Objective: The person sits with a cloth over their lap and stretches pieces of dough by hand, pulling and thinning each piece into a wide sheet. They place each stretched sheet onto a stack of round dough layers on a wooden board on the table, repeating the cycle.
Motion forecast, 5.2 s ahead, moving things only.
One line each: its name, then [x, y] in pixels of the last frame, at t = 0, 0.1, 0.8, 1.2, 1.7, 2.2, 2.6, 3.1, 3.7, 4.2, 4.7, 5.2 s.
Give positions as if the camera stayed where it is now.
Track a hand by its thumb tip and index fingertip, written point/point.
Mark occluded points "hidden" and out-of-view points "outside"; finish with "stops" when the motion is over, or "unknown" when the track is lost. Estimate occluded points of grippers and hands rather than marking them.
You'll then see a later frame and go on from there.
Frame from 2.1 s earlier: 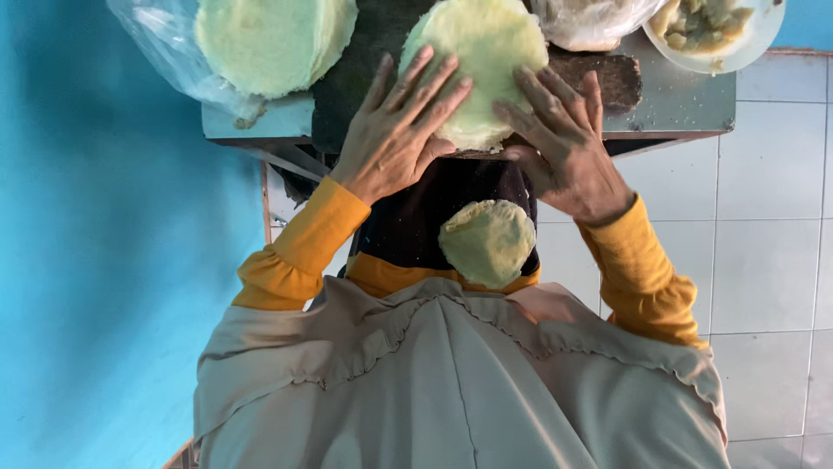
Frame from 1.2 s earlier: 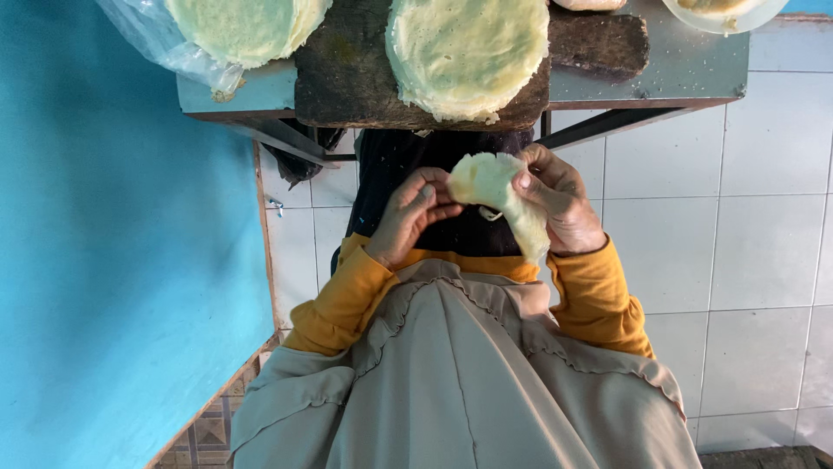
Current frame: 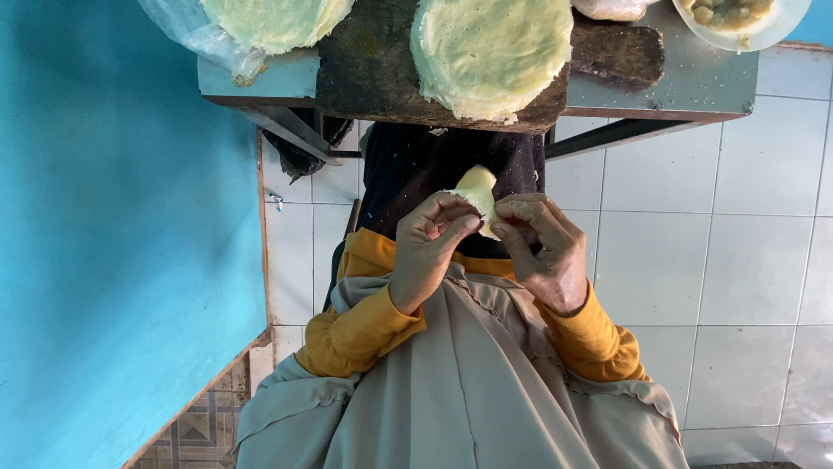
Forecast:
thin round dough sheet: [476, 195] [474, 199] [470, 196] [472, 203] [467, 202] [462, 194] [471, 213] [480, 211] [463, 209] [468, 215] [468, 214] [475, 216]
left hand: [471, 219]/[473, 205] [478, 225]/[477, 214] [477, 228]/[475, 225] [471, 230]/[471, 225] [474, 221]/[462, 205] [469, 223]/[462, 214] [474, 221]/[458, 194] [460, 214]/[463, 203] [444, 199]/[448, 197] [451, 212]/[451, 206] stops
right hand: [497, 224]/[501, 210] [497, 225]/[499, 212] [501, 225]/[497, 218] [494, 223]/[498, 222] [490, 219]/[490, 211] [479, 229]/[478, 215] [487, 230]/[480, 212] [480, 221]/[489, 205] [509, 196]/[515, 182] [497, 195]/[501, 190] [491, 201]/[483, 191] [490, 207]/[490, 197]

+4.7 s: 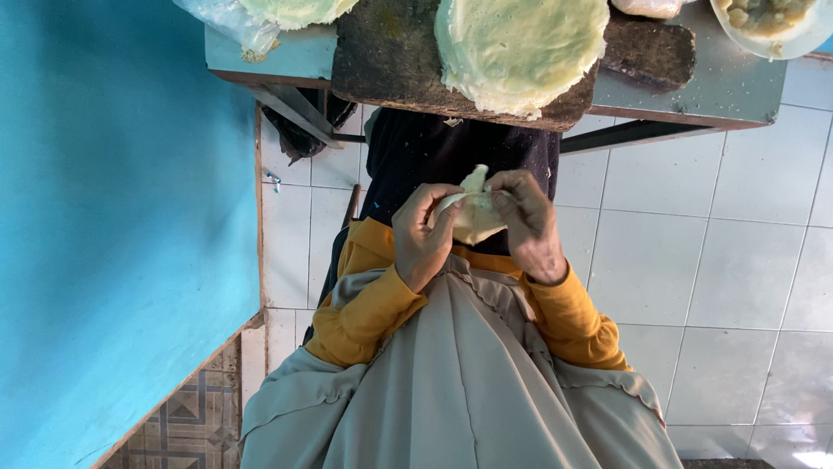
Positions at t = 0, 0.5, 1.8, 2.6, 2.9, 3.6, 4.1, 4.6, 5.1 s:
thin round dough sheet: [475, 208] [482, 211] [476, 217] [484, 213] [483, 210] [484, 192] [495, 217] [501, 227] [499, 214]
left hand: [455, 202]/[456, 191] [458, 206]/[456, 195] [464, 205]/[466, 198] [464, 203]/[454, 197] [461, 207]/[459, 196] [457, 192]/[456, 192] [485, 213]/[476, 198] [478, 212]/[472, 201] [471, 207]/[464, 189]
right hand: [497, 195]/[490, 185] [496, 201]/[497, 192] [478, 215]/[483, 195] [505, 210]/[502, 201] [476, 225]/[483, 204] [523, 191]/[519, 186] [501, 200]/[498, 199] [507, 207]/[502, 200] [499, 204]/[496, 198]

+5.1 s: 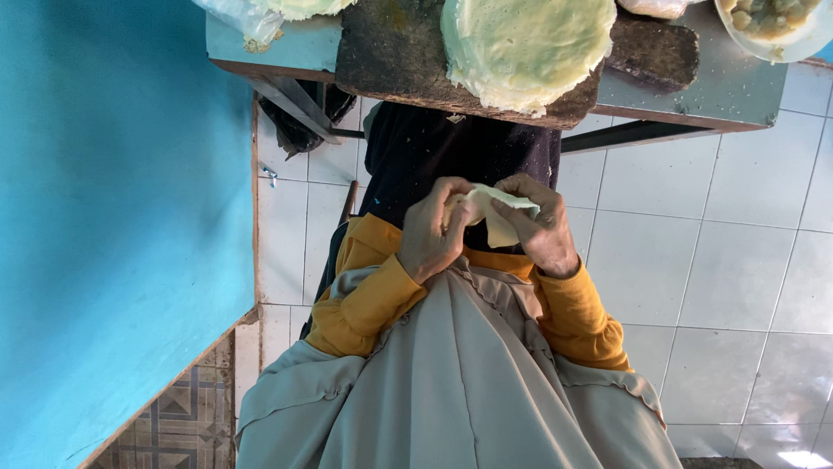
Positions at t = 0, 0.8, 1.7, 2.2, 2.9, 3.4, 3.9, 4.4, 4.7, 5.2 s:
thin round dough sheet: [497, 212] [504, 211] [522, 210] outside [532, 9] [529, 8] [531, 22] [531, 22] [531, 22] hidden
thin torn dough sheet: [458, 208] [448, 204] [438, 211] [431, 216] [431, 216] [431, 216] [433, 222] [462, 203] [516, 173] [534, 11]
left hand: [470, 205]/[464, 187] [454, 185]/[450, 192] [494, 212]/[499, 183] outside [445, 63]/[469, 60] [474, 69]/[474, 65] [427, 218]/[420, 197] [458, 184]/[456, 176] [473, 153]/[469, 146] outside
right hand: [498, 202]/[495, 196] [517, 193]/[511, 195] [552, 177]/[534, 174] outside [562, 85]/[547, 79] [560, 90]/[554, 82] [440, 219]/[441, 198] [495, 198]/[487, 187] [538, 142]/[540, 128] outside

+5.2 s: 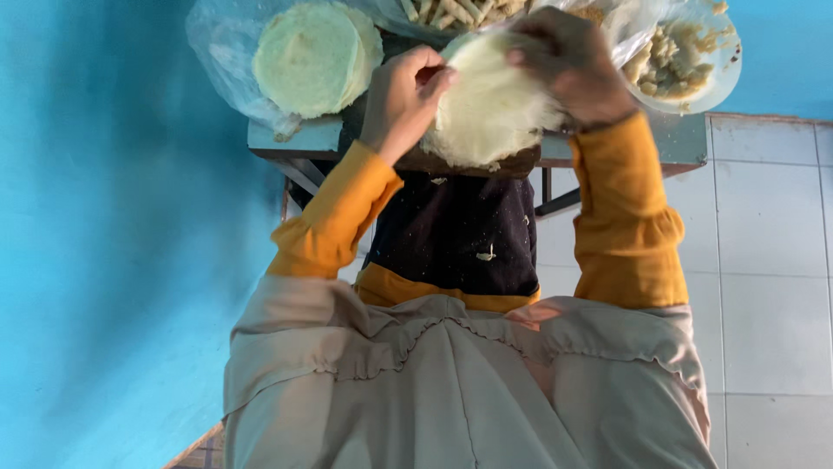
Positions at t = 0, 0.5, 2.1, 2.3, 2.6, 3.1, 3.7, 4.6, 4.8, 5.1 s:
small bunch of round dough sheets: [312, 59] [312, 59] hidden [201, 31] [385, 90] [475, 145] [477, 169] [422, 198] [423, 195] [427, 204]
left hand: [456, 68]/[450, 74] [443, 70]/[428, 34] unknown
right hand: [513, 53]/[513, 41] [497, 66]/[503, 26] [341, 109]/[342, 58] [347, 108]/[345, 53] [453, 98]/[443, 55] [528, 128]/[530, 99] [523, 149]/[521, 124] [464, 206]/[464, 202] [466, 211]/[466, 202] [463, 217]/[464, 211]

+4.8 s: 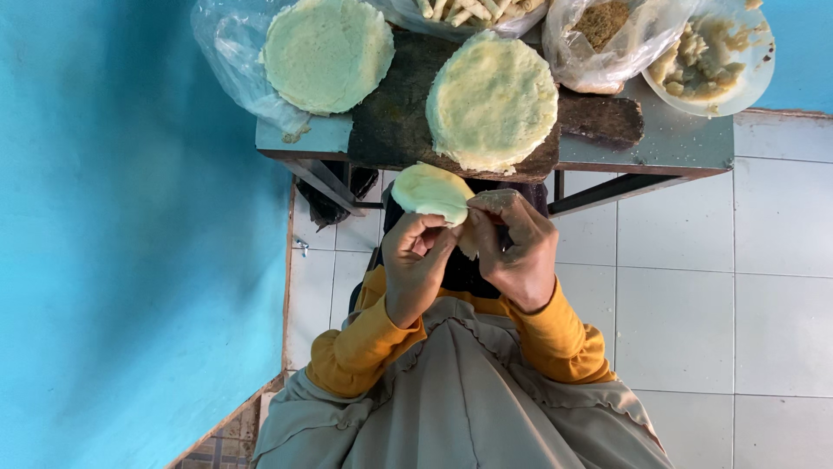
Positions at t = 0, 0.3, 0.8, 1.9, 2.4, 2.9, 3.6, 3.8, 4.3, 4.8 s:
thin round dough sheet: hidden hidden hidden [495, 222] [573, 54] [503, 84] [506, 93] stops
small bunch of round dough sheets: [433, 197] [438, 206] [451, 235] [420, 242] [390, 234] [397, 242] [411, 243] [424, 240] [427, 242] [433, 243]
left hand: [453, 232]/[449, 221] [449, 225]/[439, 206] [447, 235]/[448, 219] [387, 237]/[391, 231] [344, 236]/[352, 218] [362, 238]/[369, 219] [384, 236]/[391, 222] [398, 234]/[405, 219] [406, 234]/[414, 221] [414, 233]/[422, 219]
right hand: [478, 213]/[477, 204] [474, 219]/[475, 213] [469, 221]/[472, 210] [509, 203]/[513, 193] [566, 59]/[574, 46] [500, 113]/[507, 112] [487, 164]/[489, 146] [527, 134]/[518, 138] [529, 62]/[538, 54] [528, 56]/[540, 46]

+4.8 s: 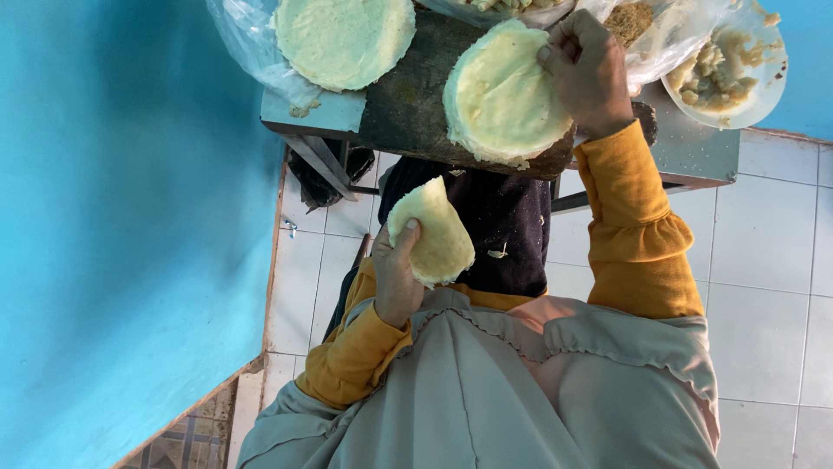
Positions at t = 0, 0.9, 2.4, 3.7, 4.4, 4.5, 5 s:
small bunch of round dough sheets: [431, 233] [510, 206] [473, 218] [481, 242] [584, 230] [582, 236] [504, 246]
thin round dough sheet: hidden hidden hidden hidden [373, 232] [354, 228] [438, 226]
left hand: [412, 222]/[421, 208] [465, 248]/[470, 234] [470, 247]/[473, 244] [472, 242]/[464, 231] [342, 215]/[348, 207] [341, 202]/[343, 198] [438, 218]/[441, 207]
right hand: [541, 51]/[554, 41] [541, 175]/[544, 162] [488, 244]/[488, 228] [497, 240]/[495, 234] [618, 220]/[617, 221] [602, 227]/[601, 225] [520, 242]/[539, 217]

